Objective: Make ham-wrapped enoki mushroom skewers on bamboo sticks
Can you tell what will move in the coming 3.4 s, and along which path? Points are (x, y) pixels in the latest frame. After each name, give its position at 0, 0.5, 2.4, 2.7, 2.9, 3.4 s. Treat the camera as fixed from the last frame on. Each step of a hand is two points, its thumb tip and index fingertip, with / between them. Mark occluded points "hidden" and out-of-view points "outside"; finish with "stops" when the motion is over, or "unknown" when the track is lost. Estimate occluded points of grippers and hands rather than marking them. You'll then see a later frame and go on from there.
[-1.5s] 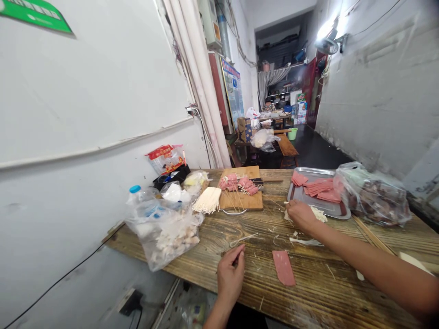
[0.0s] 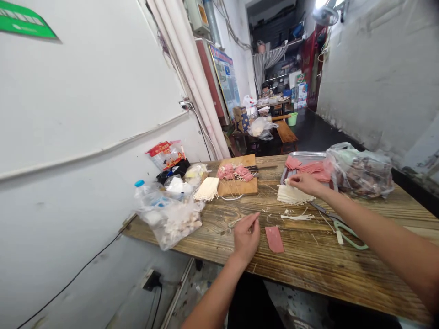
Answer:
small bunch of enoki mushrooms: hidden (291, 194) (315, 167) (316, 182) (301, 187) (295, 194)
left hand: (257, 220)/(261, 214) (282, 190)/(285, 186) (290, 202)/(293, 191) (286, 190)/(287, 178) (302, 188)/(310, 189) (295, 198)/(296, 205)
right hand: (286, 182)/(289, 187) (287, 190)/(286, 193) (318, 157)/(317, 159) (316, 169)/(316, 172) (300, 183)/(301, 189) (305, 194)/(301, 189)

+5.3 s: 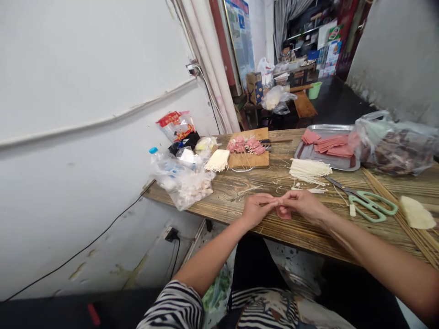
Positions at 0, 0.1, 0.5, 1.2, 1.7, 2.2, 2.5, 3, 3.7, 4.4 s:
small bunch of enoki mushrooms: (280, 201) (280, 202) (282, 205) (284, 210) (283, 208) hidden hidden hidden hidden hidden
left hand: (280, 203)/(280, 202) (284, 206)/(284, 205) (285, 211)/(288, 212) (284, 214)/(286, 213) (286, 217)/(287, 214) (285, 211)/(291, 209) (284, 211)/(290, 211) (288, 212)/(292, 212) (284, 211)/(286, 211) (285, 210)/(286, 207)

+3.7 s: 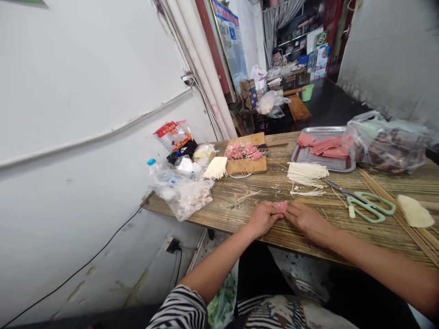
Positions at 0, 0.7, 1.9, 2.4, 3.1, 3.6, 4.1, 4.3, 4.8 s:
left hand: (284, 216)/(286, 215) (284, 215)/(285, 211) (282, 211)/(281, 211) (284, 213)/(283, 214) (283, 211)/(283, 212) (283, 209)/(281, 212) (281, 209)/(281, 208) (282, 209)/(281, 211) (279, 206)/(280, 210)
right hand: (286, 217)/(284, 219) (284, 213)/(285, 216) (276, 212)/(286, 216) (285, 212)/(286, 214) (281, 211)/(284, 216) (279, 209)/(284, 214) stops

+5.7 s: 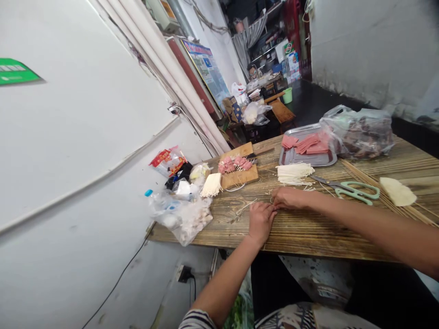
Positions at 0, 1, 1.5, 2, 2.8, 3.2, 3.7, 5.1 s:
bamboo skewer: hidden (418, 206) (432, 201) (388, 204) (301, 227) (301, 227) (300, 227) (295, 223)
right hand: (273, 208)/(279, 210) outside outside (420, 231)/(400, 214) (334, 264)/(316, 245) (331, 262)/(316, 244) (329, 259)/(313, 242) (320, 244)/(304, 232)

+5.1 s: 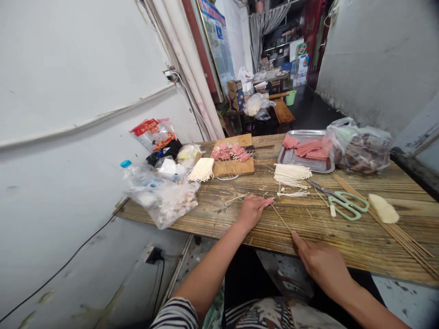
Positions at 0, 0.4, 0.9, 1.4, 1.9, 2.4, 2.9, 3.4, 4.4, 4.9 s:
pink ham slice: (269, 201) (269, 201) (275, 203) (309, 207) (305, 208) stops
bamboo skewer: (284, 223) (280, 216) (292, 215) (333, 222) (339, 218) stops
pink ham slice: hidden hidden hidden hidden hidden hidden hidden hidden (313, 148) (322, 143)
left hand: (271, 202)/(274, 203) (271, 203)/(275, 202) (279, 205)/(281, 205) (315, 207)/(313, 209) (274, 210)/(272, 206) (262, 206)/(265, 201) (262, 205)/(267, 202) stops
right hand: (306, 247)/(292, 233) (296, 233)/(285, 221) (307, 226)/(297, 219) (350, 234)/(337, 226) (332, 176)/(334, 180) (313, 153)/(320, 157) (314, 153)/(316, 157) (311, 153)/(314, 157) (311, 153)/(312, 155) (327, 139)/(325, 144)

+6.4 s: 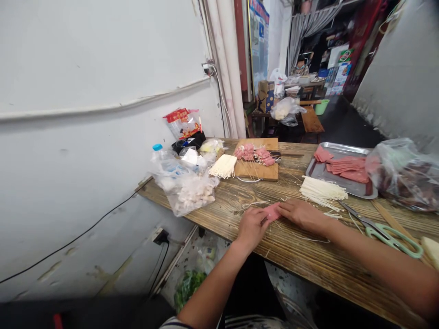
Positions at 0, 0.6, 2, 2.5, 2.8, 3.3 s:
pink ham slice: (273, 212) (279, 210) (285, 227) (285, 230) stops
small pink ham piece: hidden (302, 197) (236, 202) stops
left hand: (271, 220)/(272, 217) (275, 220)/(273, 222) (275, 232)/(278, 233) (279, 237)/(282, 237) (278, 238)/(282, 238) (276, 241)/(281, 241)
right hand: (283, 215)/(280, 216) (300, 193)/(301, 198) (310, 199)/(312, 200) (310, 198)/(313, 200) (309, 197)/(312, 198) (313, 198)/(314, 201)

